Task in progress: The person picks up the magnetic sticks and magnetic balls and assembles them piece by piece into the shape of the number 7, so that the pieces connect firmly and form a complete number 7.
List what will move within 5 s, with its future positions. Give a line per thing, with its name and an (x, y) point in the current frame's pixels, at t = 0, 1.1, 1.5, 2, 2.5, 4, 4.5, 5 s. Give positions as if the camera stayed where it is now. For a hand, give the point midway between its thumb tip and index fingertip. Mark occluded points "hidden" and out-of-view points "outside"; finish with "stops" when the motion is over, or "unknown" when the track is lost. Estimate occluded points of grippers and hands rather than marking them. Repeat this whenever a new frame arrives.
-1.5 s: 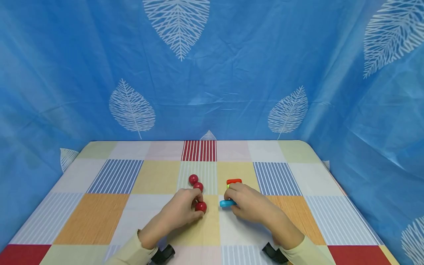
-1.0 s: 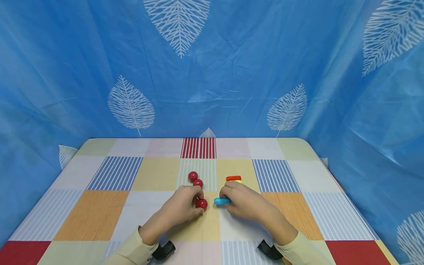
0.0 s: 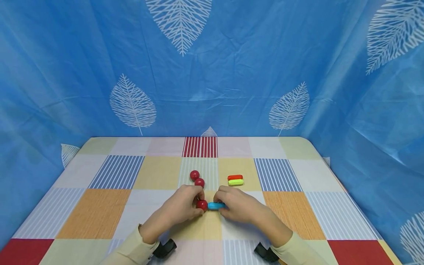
red magnetic ball: (199, 183) (199, 183) (198, 183) (200, 185) (202, 188) (226, 201) (228, 203) (229, 205)
right hand: (219, 208) (205, 187) (201, 185) (202, 190) (201, 190) (225, 203) (228, 206) (228, 208)

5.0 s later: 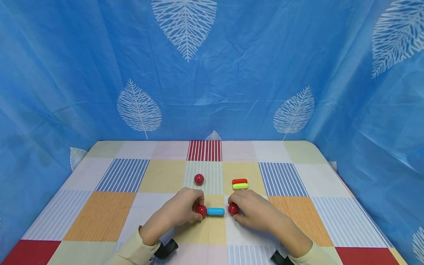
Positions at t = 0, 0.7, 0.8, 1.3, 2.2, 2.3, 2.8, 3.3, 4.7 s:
yellow-green magnetic stick: (240, 186) (240, 186) (240, 186) (240, 186) (238, 189) (238, 190) (239, 195) (242, 197) (244, 213)
right hand: (233, 212) (230, 214) (230, 214) (241, 196) (243, 191) (243, 192) (243, 197) (245, 200) (247, 217)

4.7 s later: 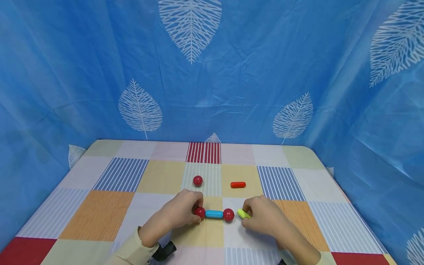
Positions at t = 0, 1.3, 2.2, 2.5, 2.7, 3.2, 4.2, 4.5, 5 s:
yellow-green magnetic stick: (244, 215) (240, 227) (234, 231) (231, 230) (229, 230) stops
right hand: (246, 219) (244, 232) (238, 235) (238, 235) (234, 235) (230, 235) (241, 212) (244, 202) (245, 190)

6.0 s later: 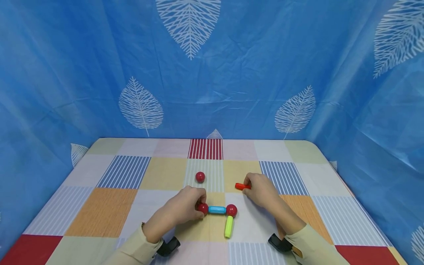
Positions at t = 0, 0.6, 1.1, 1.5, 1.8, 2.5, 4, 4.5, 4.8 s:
orange-red magnetic stick: (242, 187) (245, 193) (247, 196) (246, 196) (243, 199) (233, 209) (215, 236) stops
right hand: (246, 189) (249, 195) (251, 198) (250, 200) (247, 203) (237, 212) (219, 239) stops

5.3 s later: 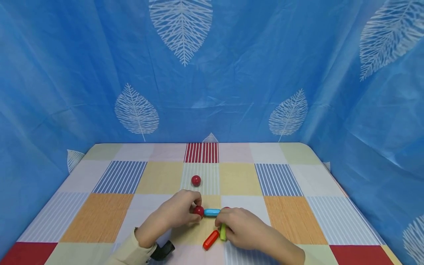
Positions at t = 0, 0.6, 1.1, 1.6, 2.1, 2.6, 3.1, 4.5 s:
orange-red magnetic stick: (211, 239) (211, 239) (211, 239) (211, 246) (214, 245) (217, 243) (216, 247) (216, 247)
left hand: (201, 215) (200, 233) (210, 247) (212, 257) (217, 255) (217, 248) (206, 196) (196, 185)

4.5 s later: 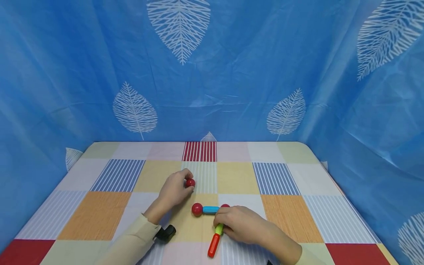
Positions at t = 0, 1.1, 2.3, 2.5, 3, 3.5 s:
red magnetic ball: (190, 183) (180, 204) (185, 228) (187, 237) (198, 252) (204, 253)
left hand: (193, 184) (183, 207) (190, 232) (193, 242) (204, 257) (210, 258)
right hand: (220, 231) (218, 236) (216, 240) (216, 239) (216, 237) (217, 233)

